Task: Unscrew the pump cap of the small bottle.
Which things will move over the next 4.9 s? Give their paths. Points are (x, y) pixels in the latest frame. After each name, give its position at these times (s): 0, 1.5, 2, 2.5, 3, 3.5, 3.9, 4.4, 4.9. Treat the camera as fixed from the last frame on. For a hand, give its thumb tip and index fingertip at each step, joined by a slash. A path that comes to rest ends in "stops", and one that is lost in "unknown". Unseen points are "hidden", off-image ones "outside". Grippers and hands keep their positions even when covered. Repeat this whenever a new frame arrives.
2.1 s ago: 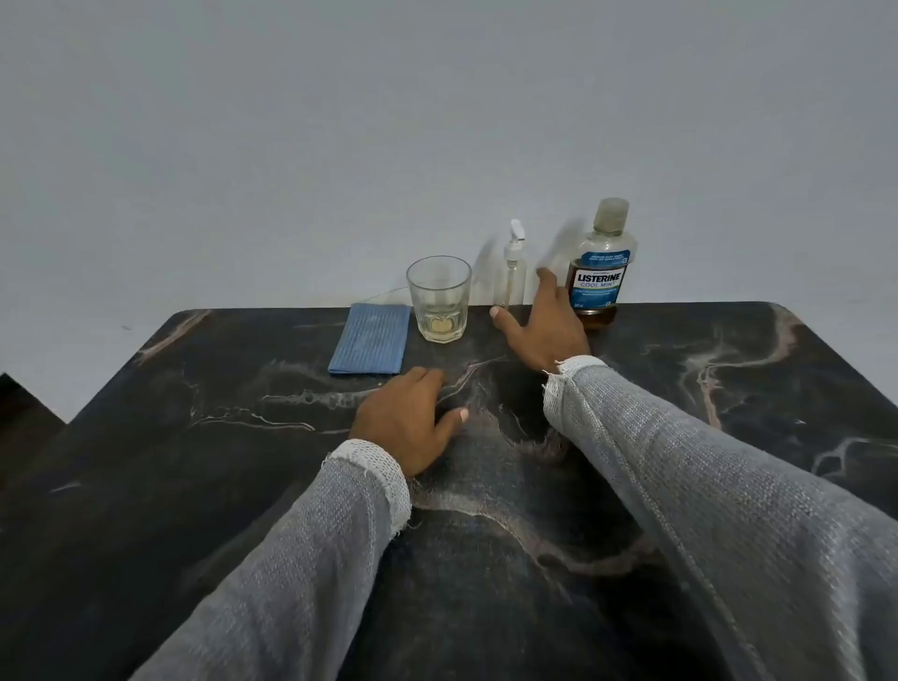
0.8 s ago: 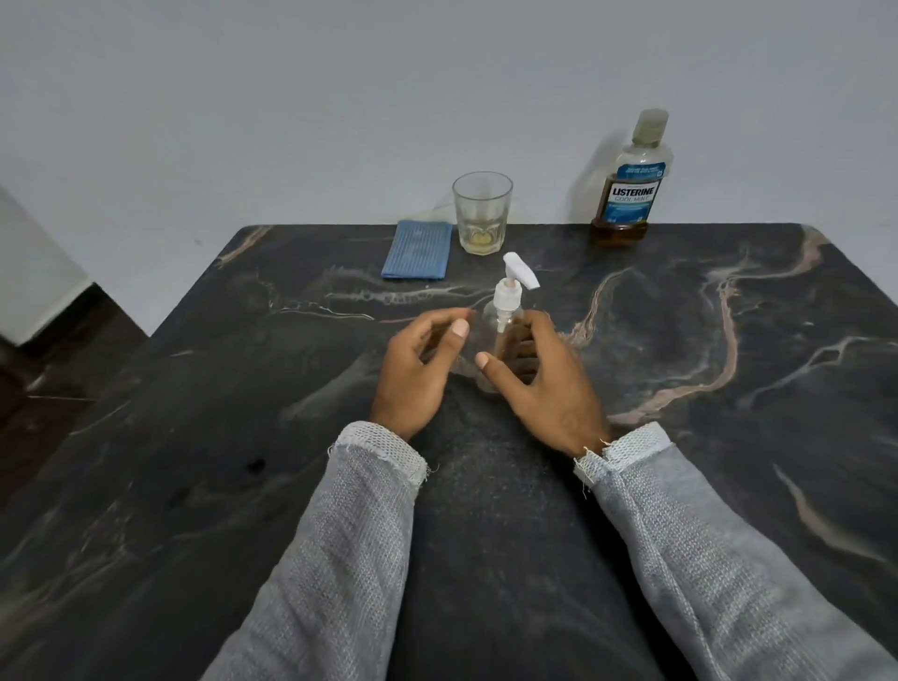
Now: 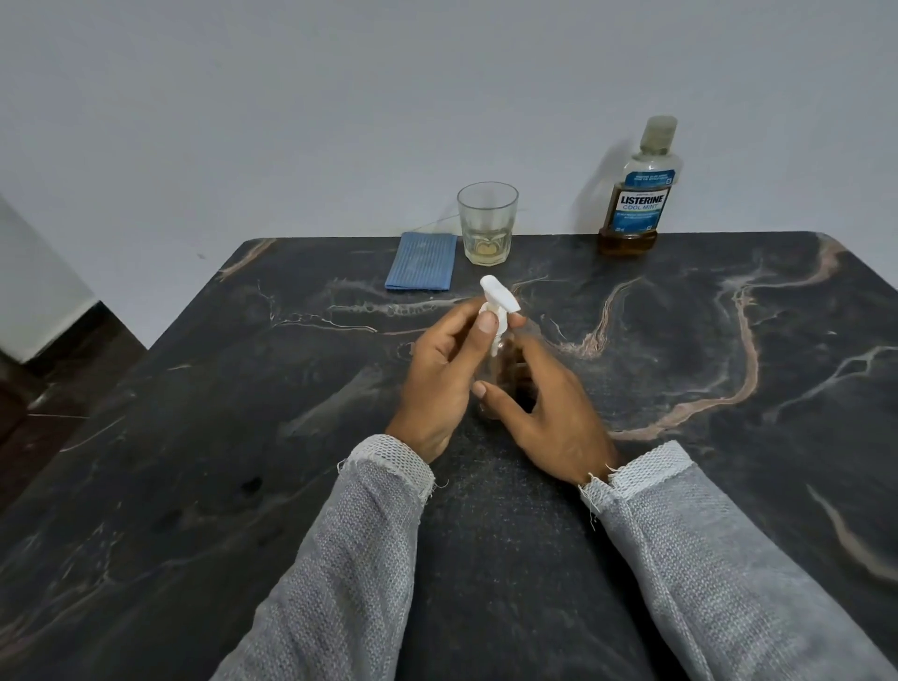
left hand: (493, 312)/(514, 301) (491, 324)/(503, 303) (490, 325)/(501, 306) (476, 323)/(507, 311) (484, 321)/(507, 314) (493, 331)/(503, 312) (500, 335)/(503, 313) (491, 332)/(501, 312) (471, 322)/(502, 308)
right hand: (476, 382)/(490, 334) (472, 388)/(489, 346) (473, 388)/(488, 346) (472, 389)/(489, 350) stops

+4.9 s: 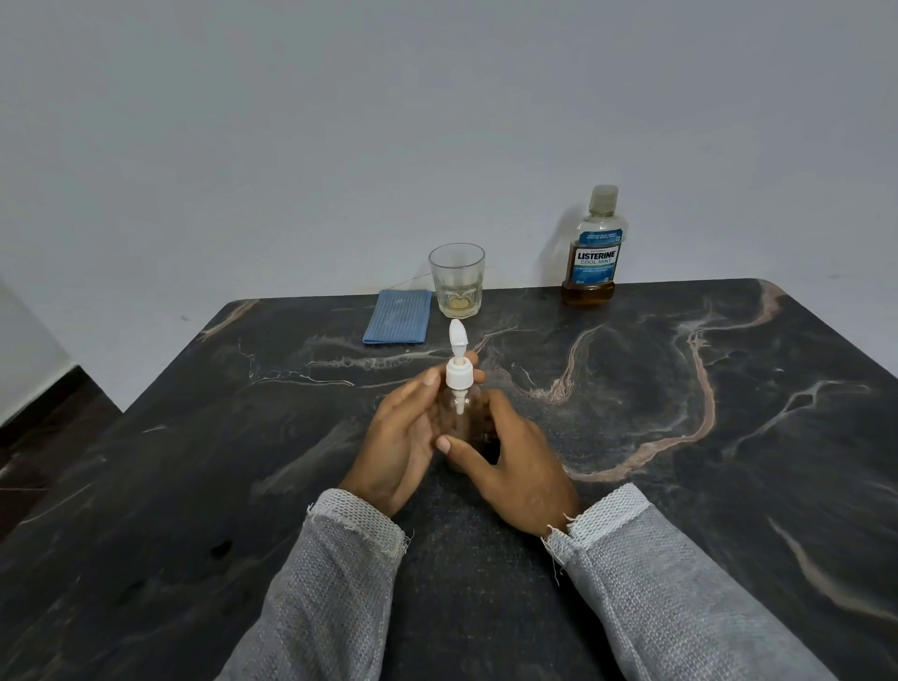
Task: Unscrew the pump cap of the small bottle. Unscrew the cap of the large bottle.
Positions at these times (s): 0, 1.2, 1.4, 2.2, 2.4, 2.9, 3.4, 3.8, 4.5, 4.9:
white pump cap with tube: (459, 371) (453, 358) (439, 319) (375, 364) (380, 376) (384, 384) stops
left hand: (438, 372)/(468, 357) (461, 380)/(446, 345) (451, 341)/(424, 307) (378, 373)/(374, 363) (380, 383)/(375, 373) (382, 388)/(378, 378) (379, 382)/(368, 370) (426, 401)/(418, 363) (419, 385)/(437, 361) (415, 331)/(446, 324)
right hand: (440, 438)/(458, 405) (439, 439)/(457, 413) (439, 439)/(457, 411) (438, 440)/(456, 412) (437, 440)/(455, 406) (435, 443)/(457, 405) (436, 445)/(458, 406) (437, 453)/(459, 397) (497, 395)/(499, 370) (578, 301)/(609, 290)

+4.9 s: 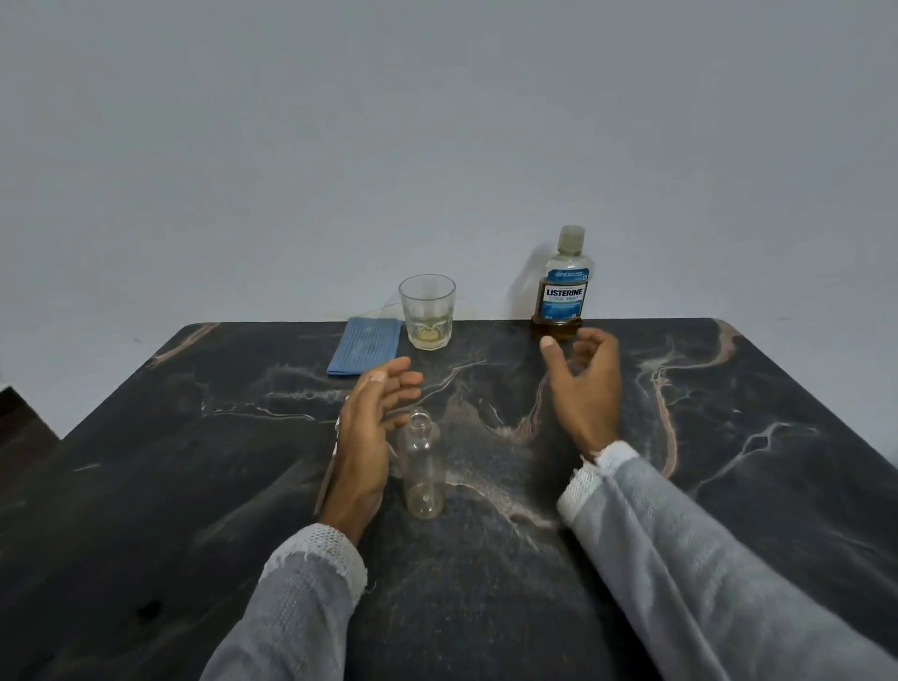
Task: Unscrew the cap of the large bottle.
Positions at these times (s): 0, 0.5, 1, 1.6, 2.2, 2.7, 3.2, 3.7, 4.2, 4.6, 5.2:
large Listerine bottle: (563, 293) (563, 293) (560, 310) (582, 549) (575, 544) (565, 534) stops
translucent Listerine cap: (571, 239) (571, 239) (579, 250) (616, 445) (600, 470) (604, 480) (609, 494) (615, 500) (622, 507) (625, 504) (632, 530)
left hand: (378, 369)/(412, 361) (408, 280)/(434, 290) (363, 294)/(394, 312) (395, 537)/(412, 527) (593, 606)/(567, 536) (588, 595)/(557, 532) (588, 605)/(562, 542) (583, 603)/(575, 543) (585, 618)/(578, 554) stops
right hand: (545, 340)/(575, 329) (530, 274)/(584, 243) (534, 292)/(576, 258) (540, 529)/(609, 427) (537, 577)/(605, 459) (497, 434)/(557, 423) (513, 451)/(561, 428) (512, 460)/(500, 474) (521, 493)/(534, 483) (544, 504)/(586, 454) (591, 518)/(582, 438)

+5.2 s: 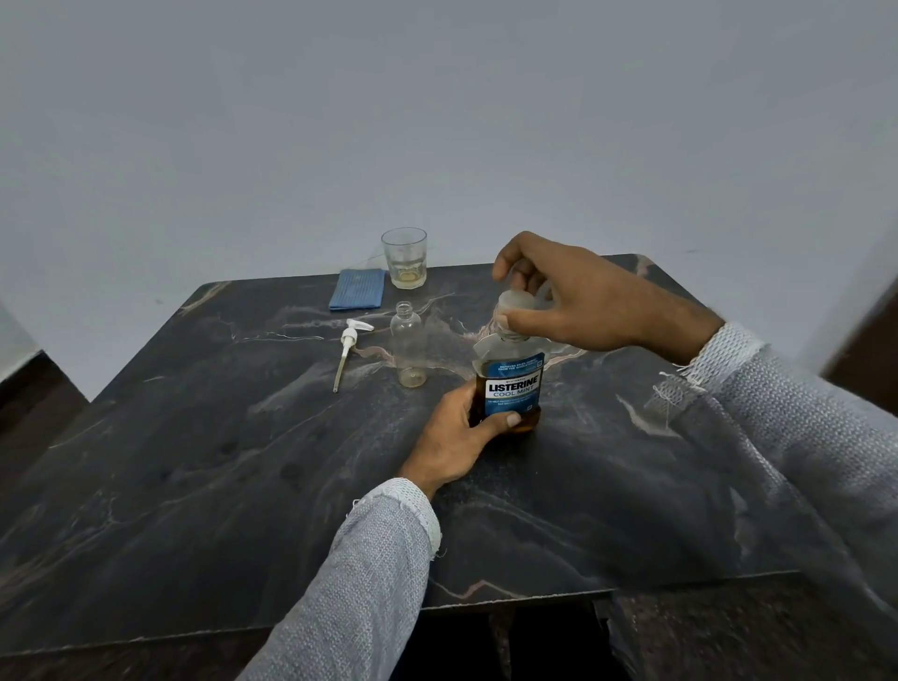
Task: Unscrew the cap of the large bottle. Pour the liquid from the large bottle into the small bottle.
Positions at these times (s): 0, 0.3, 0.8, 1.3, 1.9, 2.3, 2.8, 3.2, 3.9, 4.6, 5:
large Listerine bottle: (508, 378) (509, 378) (509, 378) (508, 379) (509, 378) (508, 377) (507, 378) (508, 377) (506, 379) (507, 376) (492, 339)
translucent Listerine cap: (515, 307) (516, 306) (516, 304) (517, 305) (556, 250) (606, 312) (601, 351) stops
left hand: (515, 416)/(509, 381) (517, 419)/(508, 381) (518, 419)/(511, 380) (518, 419)/(510, 382) (517, 421)/(512, 382) (519, 420)/(512, 381) (518, 420)/(511, 381) (517, 420)/(510, 383) (458, 388)/(465, 372) (426, 362)/(394, 333) (429, 368)/(406, 341)
right hand: (499, 314)/(494, 276) (494, 305)/(504, 264) (498, 303)/(500, 260) (489, 309)/(499, 266) (552, 241)/(541, 223) (594, 318)/(608, 298) (592, 353)/(604, 339) (592, 352)/(601, 341) (521, 397)/(531, 337) (491, 395)/(500, 352) (480, 357)/(493, 317)

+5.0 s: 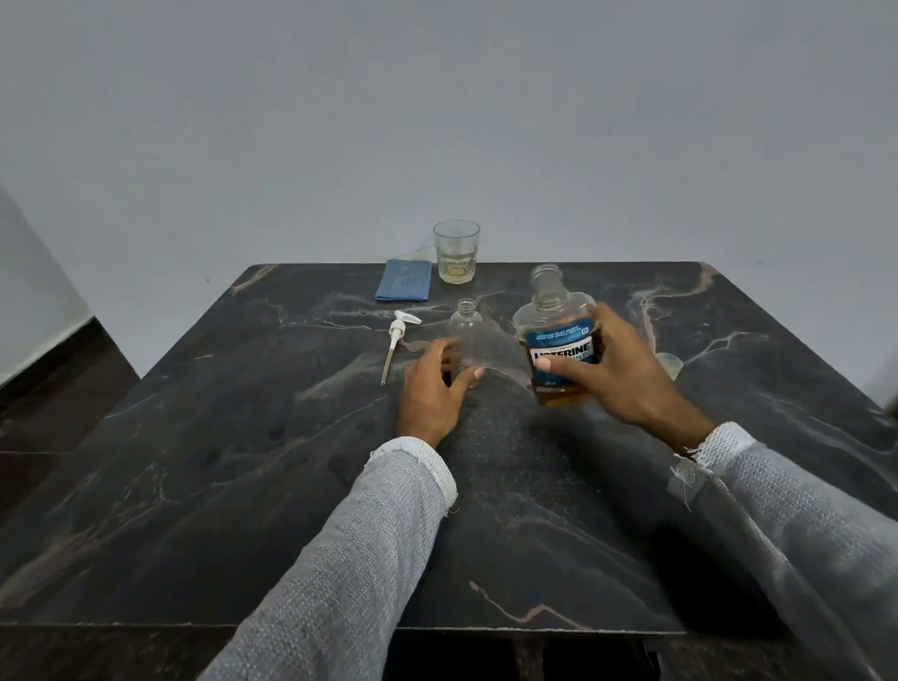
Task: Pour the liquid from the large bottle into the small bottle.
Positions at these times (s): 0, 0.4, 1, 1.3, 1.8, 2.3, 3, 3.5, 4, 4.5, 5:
large Listerine bottle: (558, 344) (538, 317) (531, 314) (530, 310) (531, 299) (529, 293) (528, 290) (529, 285) (530, 280) stops
right hand: (544, 362)/(560, 320) (528, 340)/(541, 296) (528, 337)/(534, 293) (527, 335)/(534, 291) (533, 320)/(536, 277) (534, 311)/(535, 269) (538, 308)/(536, 266) (539, 303)/(537, 261) (538, 298)/(536, 256) stops

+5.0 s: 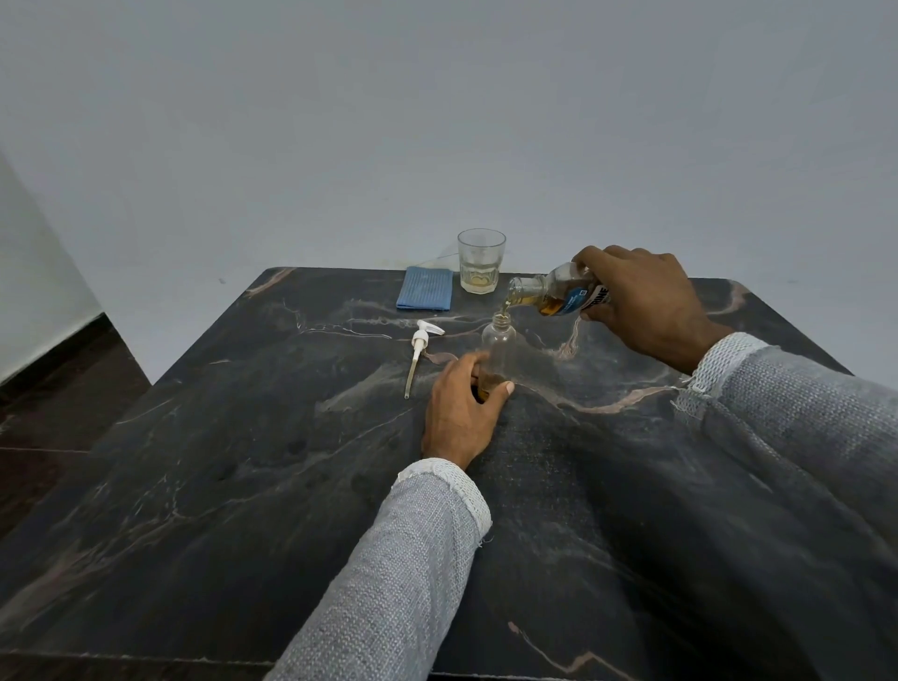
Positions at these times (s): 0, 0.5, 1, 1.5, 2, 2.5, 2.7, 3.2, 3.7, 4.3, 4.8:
right hand: (583, 310)/(580, 265) (583, 307)/(579, 262) (583, 307)/(580, 264) (583, 304)/(580, 260) (586, 301)/(581, 258) (588, 301)/(583, 258) (589, 301)/(582, 257) (591, 298)/(582, 256) (594, 293)/(585, 251) stops

